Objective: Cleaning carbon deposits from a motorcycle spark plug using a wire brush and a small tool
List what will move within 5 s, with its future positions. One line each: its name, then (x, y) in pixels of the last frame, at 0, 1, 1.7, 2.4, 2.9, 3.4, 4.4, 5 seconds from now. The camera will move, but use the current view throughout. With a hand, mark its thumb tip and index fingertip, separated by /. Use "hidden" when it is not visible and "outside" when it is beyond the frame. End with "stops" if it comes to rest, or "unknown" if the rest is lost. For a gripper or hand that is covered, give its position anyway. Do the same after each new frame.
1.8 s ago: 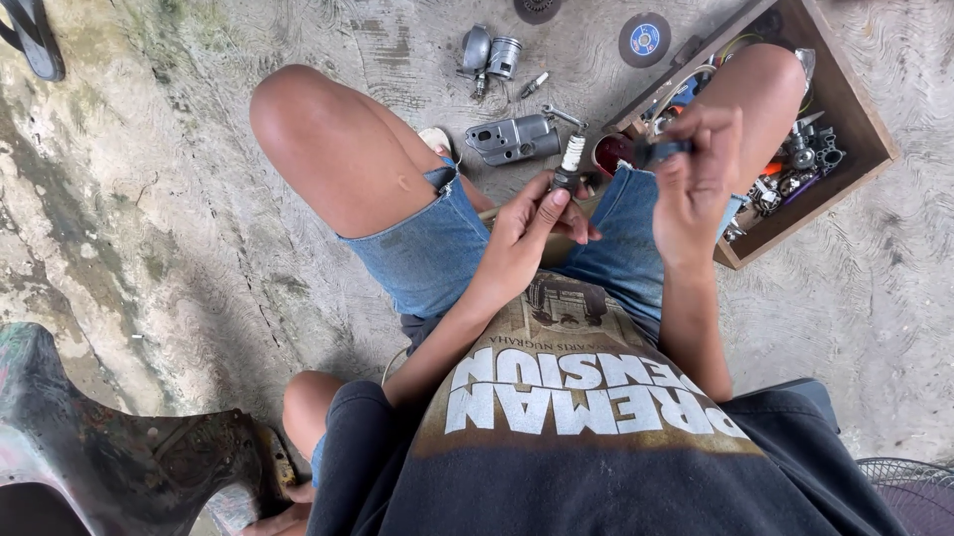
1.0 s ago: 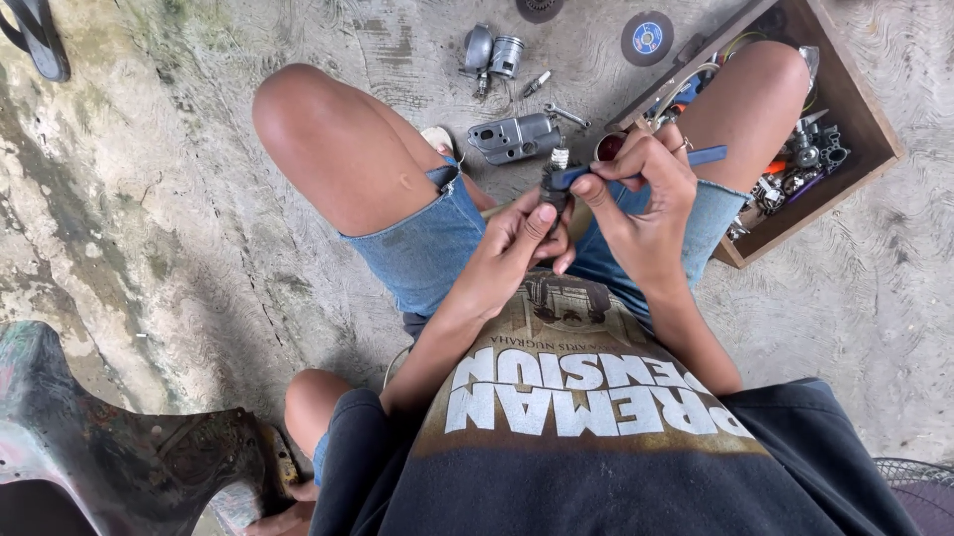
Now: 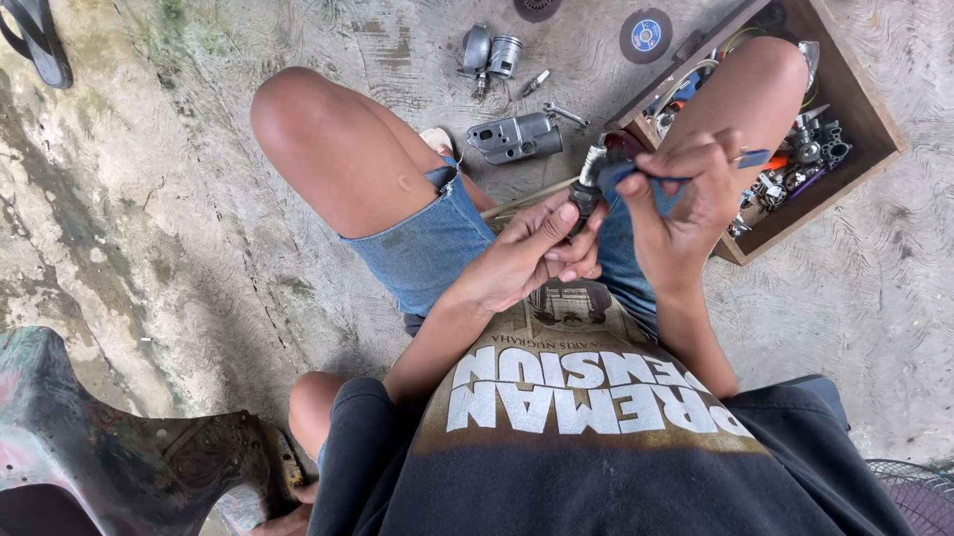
spark plug with white insulator: (587, 185) (570, 169) (583, 199) (544, 171) (537, 173) (530, 176) (572, 201) (571, 205)
blue-handled wire brush: (678, 167) (682, 118) (629, 170) (636, 159) (635, 154) (661, 151) (624, 145) (638, 151)
left hand: (565, 204)/(595, 221) (572, 202)/(571, 176) (573, 215)/(599, 186) (559, 185)/(543, 168) (553, 188)/(537, 171) (547, 189)/(527, 171) (587, 216)/(569, 195) (588, 221)/(568, 196)
right hand: (625, 163)/(646, 156) (668, 119)/(681, 99) (591, 174)/(593, 145) (558, 163)/(585, 160) (551, 159)/(575, 156) (589, 149)/(609, 150) (624, 162)/(600, 144) (622, 167)/(615, 152)

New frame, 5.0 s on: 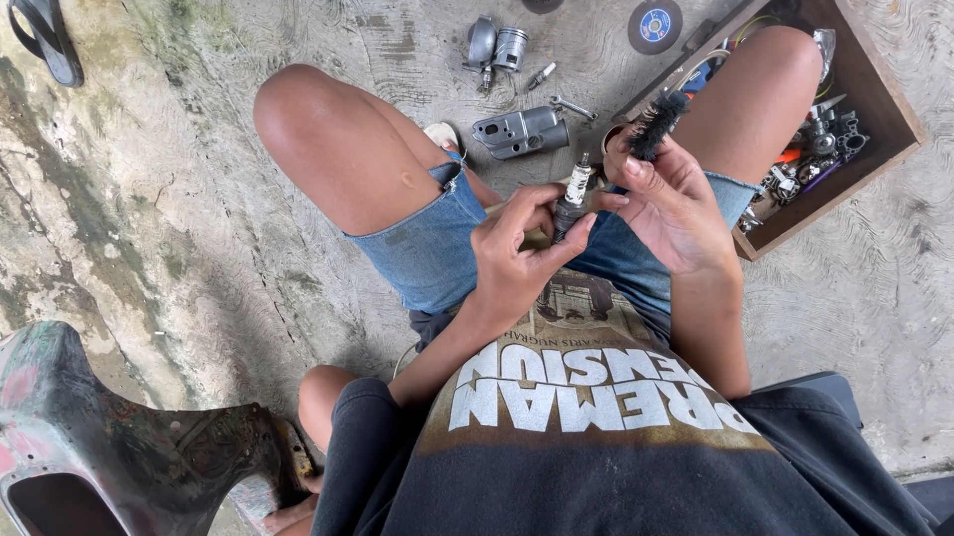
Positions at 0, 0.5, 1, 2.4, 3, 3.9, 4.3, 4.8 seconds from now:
spark plug with white insulator: (572, 201) (568, 201) (573, 194) (558, 173) (562, 176) (580, 164) (585, 173) (572, 164)
blue-handled wire brush: (642, 144) (642, 148) (679, 162) (656, 148) (655, 181) (681, 176) (702, 159) (680, 170)
left hand: (590, 217)/(570, 193) (587, 217)/(567, 193) (587, 206)/(569, 189) (538, 183)/(579, 187) (536, 187)/(586, 197) (569, 196)/(585, 175) (581, 195)/(580, 166) (579, 185)/(565, 158)
right hand: (626, 161)/(619, 146) (648, 165)/(629, 131) (598, 167)/(614, 153) (576, 150)/(593, 145) (575, 175)/(597, 171) (594, 164)/(618, 157) (610, 144)/(635, 144) (589, 148)/(616, 145)

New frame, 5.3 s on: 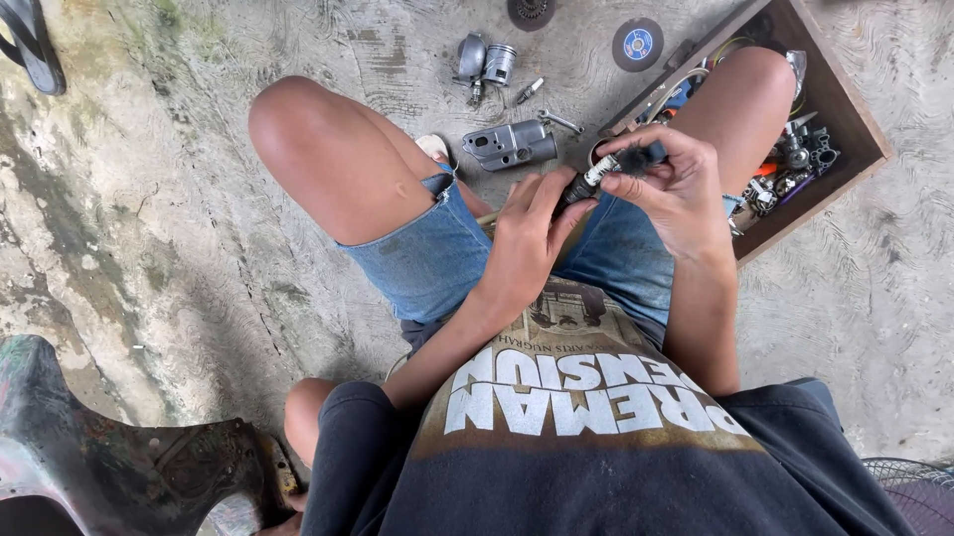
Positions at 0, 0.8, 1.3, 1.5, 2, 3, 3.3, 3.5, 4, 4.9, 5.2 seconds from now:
spark plug with white insulator: (589, 180) (575, 176) (559, 169) (564, 179) (556, 168) (563, 167) (562, 169) (563, 166) (560, 164) (572, 171) (565, 166)
blue-handled wire brush: (641, 161) (650, 175) (643, 177) (666, 173) (659, 168) (659, 181) (671, 166) (655, 178) (652, 180) (672, 155) (671, 157)
left hand: (591, 197)/(580, 166) (583, 200)/(573, 188) (562, 195)/(558, 185) (565, 195)/(561, 188) (560, 189)/(561, 172) (568, 190)/(564, 171) (571, 192)/(562, 173) (565, 190)/(561, 171) (566, 186)/(562, 166) (570, 195)/(567, 176) (566, 187)/(567, 166)
right hand: (585, 182)/(604, 143) (610, 170)/(619, 168) (584, 163)/(606, 173) (584, 159)/(606, 170) (589, 155)/(606, 167) (590, 158)/(612, 169) (590, 151)/(613, 162) (586, 158)/(609, 171) (589, 155)/(607, 167) (594, 149)/(614, 158) (595, 149)/(613, 158)

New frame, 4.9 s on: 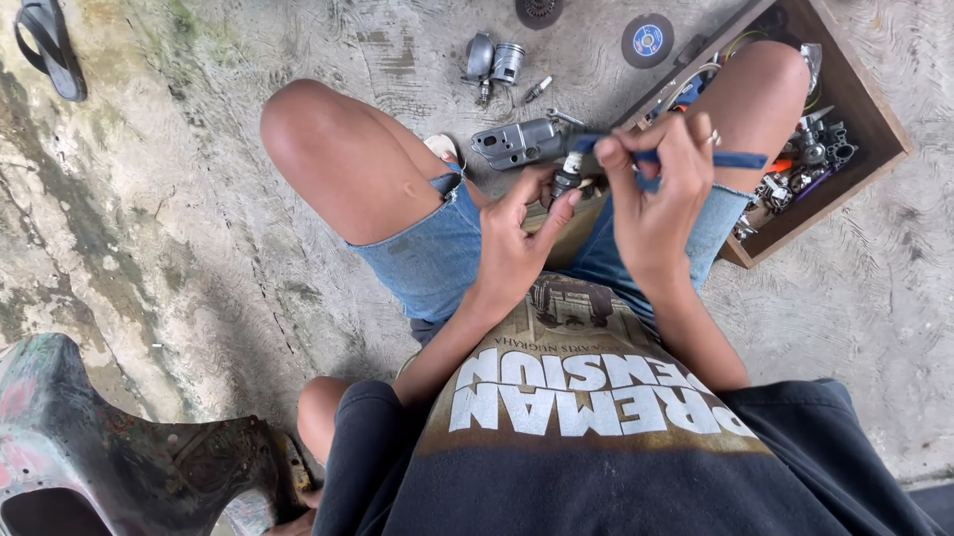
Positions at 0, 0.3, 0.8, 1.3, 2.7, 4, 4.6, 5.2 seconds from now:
blue-handled wire brush: (668, 153) (667, 156) (659, 156) (657, 160) (651, 156) (660, 165) (650, 163) (671, 170)
left hand: (569, 195)/(565, 177) (564, 187)/(564, 167) (566, 187)/(563, 162) (567, 185)/(562, 165) (539, 185)/(575, 183) (547, 188)/(582, 191) (538, 189)/(575, 192) (544, 190)/(580, 201)
right hand: (590, 149)/(611, 158) (591, 149)/(611, 158) (589, 147)/(608, 163) (583, 138)/(604, 156) (591, 140)/(614, 154) (600, 145)/(619, 157) (592, 154)/(611, 167) (609, 156)/(625, 170)

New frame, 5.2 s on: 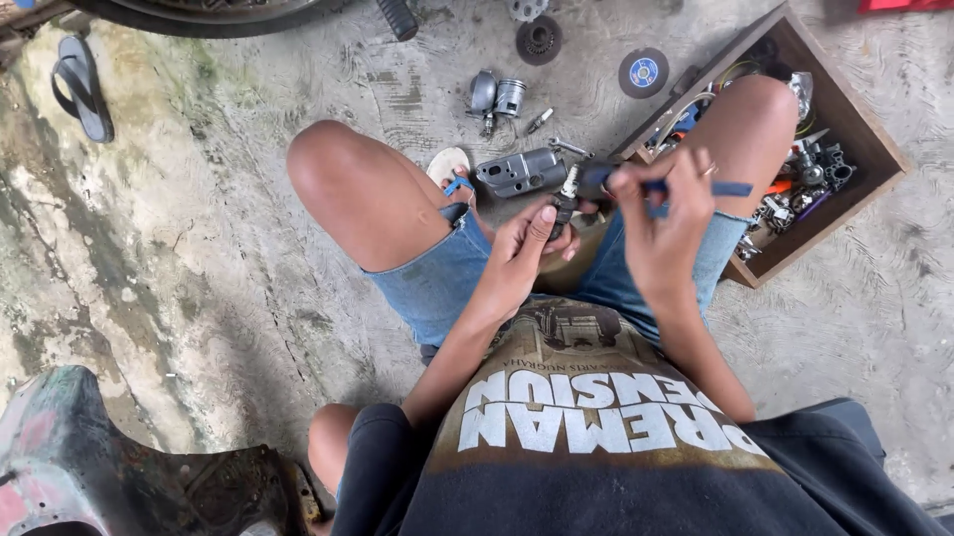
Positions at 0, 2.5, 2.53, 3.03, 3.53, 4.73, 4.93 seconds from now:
spark plug with white insulator: (566, 195) (552, 181) (554, 180) (554, 181) (550, 183) (453, 162) (479, 158)
blue-handled wire brush: (666, 185) hidden hidden hidden hidden (821, 127) (813, 136)
left hand: (546, 206)/(580, 215) (538, 196)/(575, 187) (537, 196)/(575, 186) (538, 196)/(576, 186) (536, 198)/(570, 186) (450, 183)/(475, 182) (473, 177)/(497, 162)

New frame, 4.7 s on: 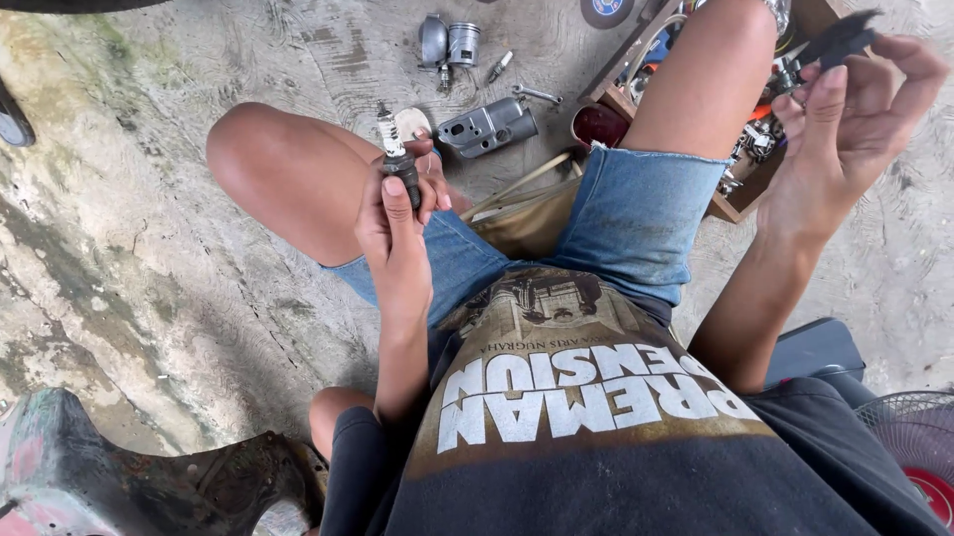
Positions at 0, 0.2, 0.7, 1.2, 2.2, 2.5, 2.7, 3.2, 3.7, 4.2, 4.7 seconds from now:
spark plug with white insulator: (395, 155) (426, 145) (480, 150) (529, 176) (529, 190) (527, 179) (526, 187) (527, 178) (527, 183) (525, 176) (537, 187)
blue-handled wire brush: (817, 60) (807, 72) (723, 97) (586, 188) (599, 195) (588, 215) (609, 205) (605, 210) (608, 211) (603, 208) (626, 207)
left hand: (395, 180)/(425, 172) (421, 170)/(448, 146) (477, 172)/(502, 145) (514, 200)/(543, 170) (514, 212)/(531, 178) (512, 209)/(531, 183) (512, 209)/(530, 183) (513, 205)/(528, 179) (524, 205)/(527, 174) (523, 202)/(524, 179) (530, 209)/(544, 183)
right hand: (823, 65)/(886, 43) (789, 69)/(844, 36) (711, 101)/(751, 53) (593, 193)/(579, 135) (560, 183)/(574, 189) (546, 183)/(562, 195) (553, 174)/(567, 186) (547, 174)/(564, 191) (547, 176)/(566, 190) (543, 176)/(562, 186) (563, 179)/(582, 191)

